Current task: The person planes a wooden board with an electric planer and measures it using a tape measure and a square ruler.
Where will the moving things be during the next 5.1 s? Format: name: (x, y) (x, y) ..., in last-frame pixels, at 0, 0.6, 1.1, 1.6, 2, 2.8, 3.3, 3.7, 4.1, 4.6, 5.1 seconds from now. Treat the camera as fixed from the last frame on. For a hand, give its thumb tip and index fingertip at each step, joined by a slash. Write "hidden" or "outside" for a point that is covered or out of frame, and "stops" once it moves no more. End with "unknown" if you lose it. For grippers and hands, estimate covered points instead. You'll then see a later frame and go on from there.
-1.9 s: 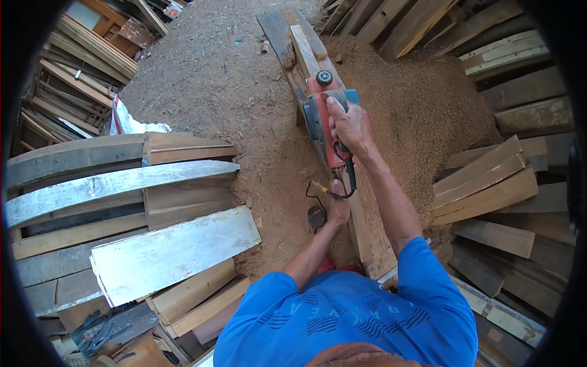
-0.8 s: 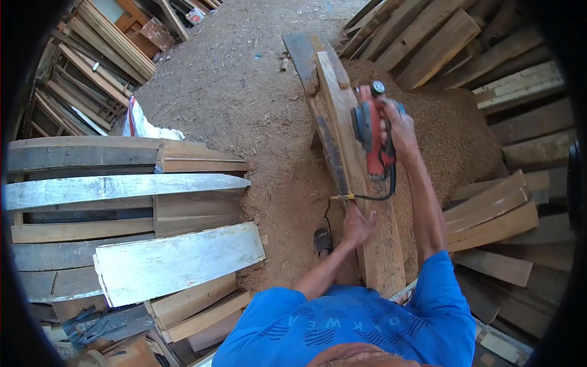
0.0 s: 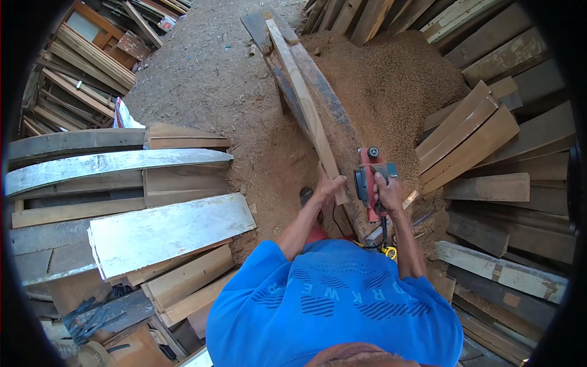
red electric planer: (373, 182) (374, 188) (367, 193) (361, 191) stops
light wooden board: (307, 106) (317, 117) (313, 129) (323, 148) (329, 116) (315, 173) (312, 160) (314, 161) (312, 174) stops
yellow tape measure: (390, 253) (390, 253) (390, 253) (390, 253) (387, 246) (375, 218) (312, 233) (317, 239) (368, 216) (350, 214) (366, 212)
left hand: (346, 178)/(321, 163) (336, 185)/(308, 175) (312, 189)/(312, 185) (308, 179)/(349, 183) (318, 137)/(352, 132) (307, 228)/(312, 218) (305, 228)/(311, 218) (308, 232)/(309, 226) (307, 229)/(295, 209) (301, 225)/(302, 215) (300, 224)/(303, 217)
right hand: (376, 174)/(373, 182) (377, 181)/(374, 189) (371, 187)/(367, 193) (384, 206)/(390, 197) (382, 244)/(391, 239) (373, 210)/(368, 202) (310, 242)/(307, 213) (317, 247)/(312, 217) (370, 221)/(365, 202) (351, 219)/(345, 201) (367, 220)/(360, 200)

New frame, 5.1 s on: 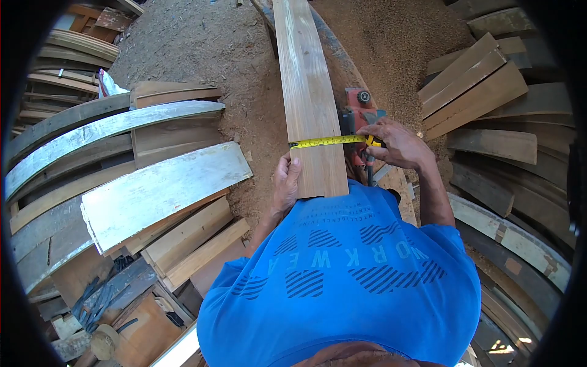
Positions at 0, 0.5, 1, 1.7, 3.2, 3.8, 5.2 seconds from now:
light wooden board: (309, 96) (306, 88) (278, 94) (289, 89) (296, 77) (308, 93) (313, 89)
yellow tape measure: (372, 140) (373, 134) (343, 80) (297, 2) (329, 53) (362, 146) (414, 139)
left hand: (297, 159)/(300, 153) (294, 154)/(297, 148) (262, 174)/(260, 172) (268, 174)/(269, 178) (296, 144)/(296, 144) (282, 152)/(307, 145) (301, 146)/(323, 136)
right hand: (372, 152)/(364, 131) (372, 145)/(365, 126) (344, 94)/(343, 81) (304, 13)/(306, 6) (332, 67)/(330, 58) (359, 151)/(354, 135) (404, 141)/(411, 122)

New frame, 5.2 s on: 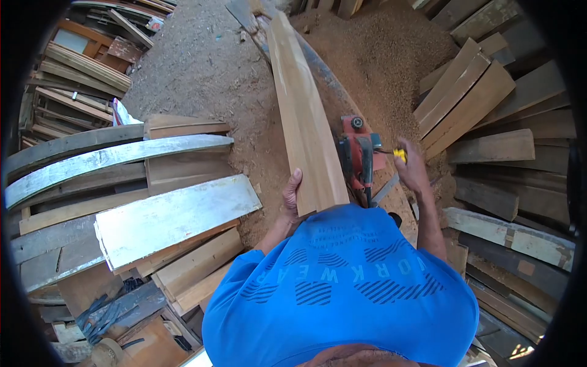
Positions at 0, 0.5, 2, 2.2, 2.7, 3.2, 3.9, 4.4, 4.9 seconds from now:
light wooden board: (305, 119) (307, 63) (277, 58) (262, 41) (254, 8) (254, 29) (255, 33) (248, 31) (245, 26)
metal square ruler: (386, 189) (386, 189) hidden (302, 140) (184, 62) (312, 28) (316, 40) (299, 29) (287, 10)
left hand: (297, 170)/(318, 161) (294, 84)/(330, 74) (273, 94)/(303, 75) (289, 118)/(296, 116) (162, 118)/(159, 114) (251, 53)/(251, 48) (254, 63)/(257, 58) (241, 47)/(241, 47) (248, 18)/(249, 17)
right hand: (395, 159)/(400, 140) (388, 200)/(393, 196) (289, 128)/(305, 69) (286, 92)/(296, 44) (271, 33)/(275, 2) (269, 84)/(277, 36) (271, 93)/(278, 44) (266, 98)/(275, 48) (258, 100)/(272, 51)

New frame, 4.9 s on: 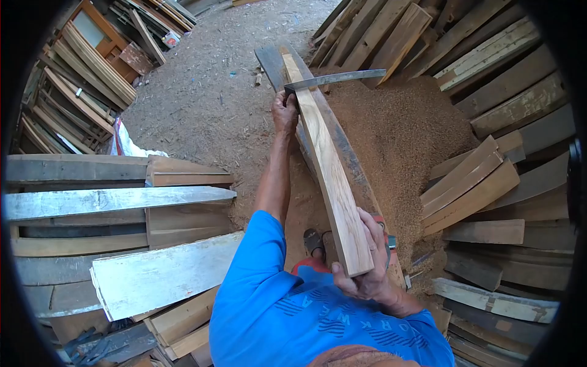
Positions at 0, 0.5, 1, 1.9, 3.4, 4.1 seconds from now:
red electric planer: (385, 239) (385, 239) (385, 239) (385, 239) (374, 246) (384, 260)
light wooden board: (326, 161) (331, 141) (325, 124) (336, 151) (393, 233) (394, 240)
metal square ruler: (326, 80) (327, 78) (309, 59) (301, 73) (330, 201) hidden
left hand: (292, 93)/(293, 92) (294, 92)/(294, 92) (281, 72)/(281, 72) (280, 97)/(281, 96) (357, 218)/(333, 195) (349, 261)/(339, 248)
right hand: (334, 267)/(360, 221) (336, 267)/(363, 216) (351, 261)/(375, 210) (356, 266)/(382, 231) (380, 261)/(383, 251) (404, 276)/(397, 278)

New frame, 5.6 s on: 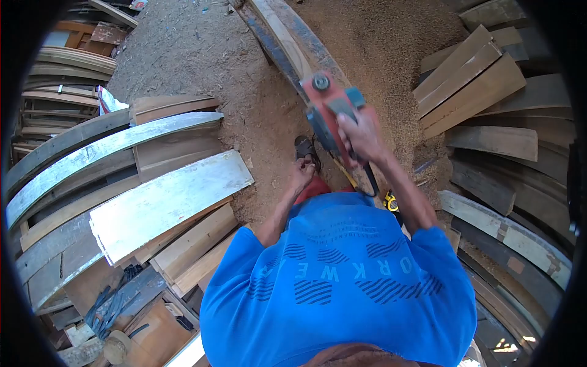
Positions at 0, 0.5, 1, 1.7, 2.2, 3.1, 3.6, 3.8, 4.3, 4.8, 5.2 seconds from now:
red electric planer: (334, 119) (332, 128) (287, 53) (250, 4) outside outside (365, 117) (369, 138) (364, 146) (359, 146) (359, 146)
light wooden board: (292, 50) (292, 50) (292, 50) (292, 50) outside outside outside outside (270, 46) (213, 63) (174, 39)
metal square ruler: hidden hidden hidden hidden hidden hidden (275, 50) (304, 92) (311, 123) (213, 83) (204, 9)
left hand: (313, 165)/(310, 161) (343, 189)/(349, 179) (326, 176)/(330, 166) (286, 93)/(286, 91) (271, 44)/(262, 47) (272, 42)/(260, 46) (287, 53)/(278, 55) (318, 90)/(305, 83) (330, 140)/(317, 114) (200, 102)/(201, 100) (180, 65)/(178, 61)
right hand: (341, 116)/(340, 130) (337, 135)/(340, 141) (290, 50)/(295, 61) outside/(260, 11) outside outside (370, 115)/(369, 120) (369, 136)/(368, 141) (368, 144)/(378, 140) (331, 146)/(344, 134) (252, 81)/(284, 59)

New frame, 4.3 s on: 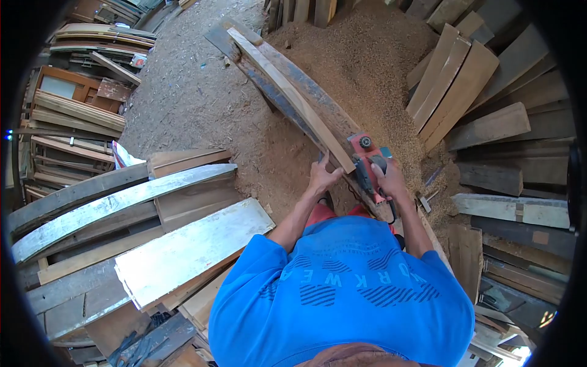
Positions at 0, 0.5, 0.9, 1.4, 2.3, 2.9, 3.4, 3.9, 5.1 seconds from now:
light wooden board: (292, 95) (271, 100) (166, 115) (146, 103) (171, 85) (189, 81) (267, 99) (266, 140) (273, 135)
yellow tape measure: (407, 214) (407, 214) (407, 214) (407, 214) (407, 214) (407, 214) (407, 214) (407, 214) (428, 189)
metal square ruler: (321, 158) (230, 133) (217, 67) (255, 45) (243, 32) (247, 30) (229, 95) (256, 177) (224, 173)
left hand: (341, 170)/(325, 149) (220, 151)/(221, 149) (202, 116)/(200, 113) (226, 87)/(227, 85) (223, 61)/(223, 59) (225, 59)/(227, 57) (216, 127)/(216, 127) (241, 160)/(257, 154) (205, 162)/(218, 157)
right hand: (374, 166)/(382, 160) (342, 175)/(351, 162) (271, 124)/(293, 103) (226, 125)/(247, 101) (219, 130)/(238, 104) (219, 133)/(240, 101) (325, 162)/(330, 141) (309, 208)/(305, 204) (421, 189)/(432, 185)

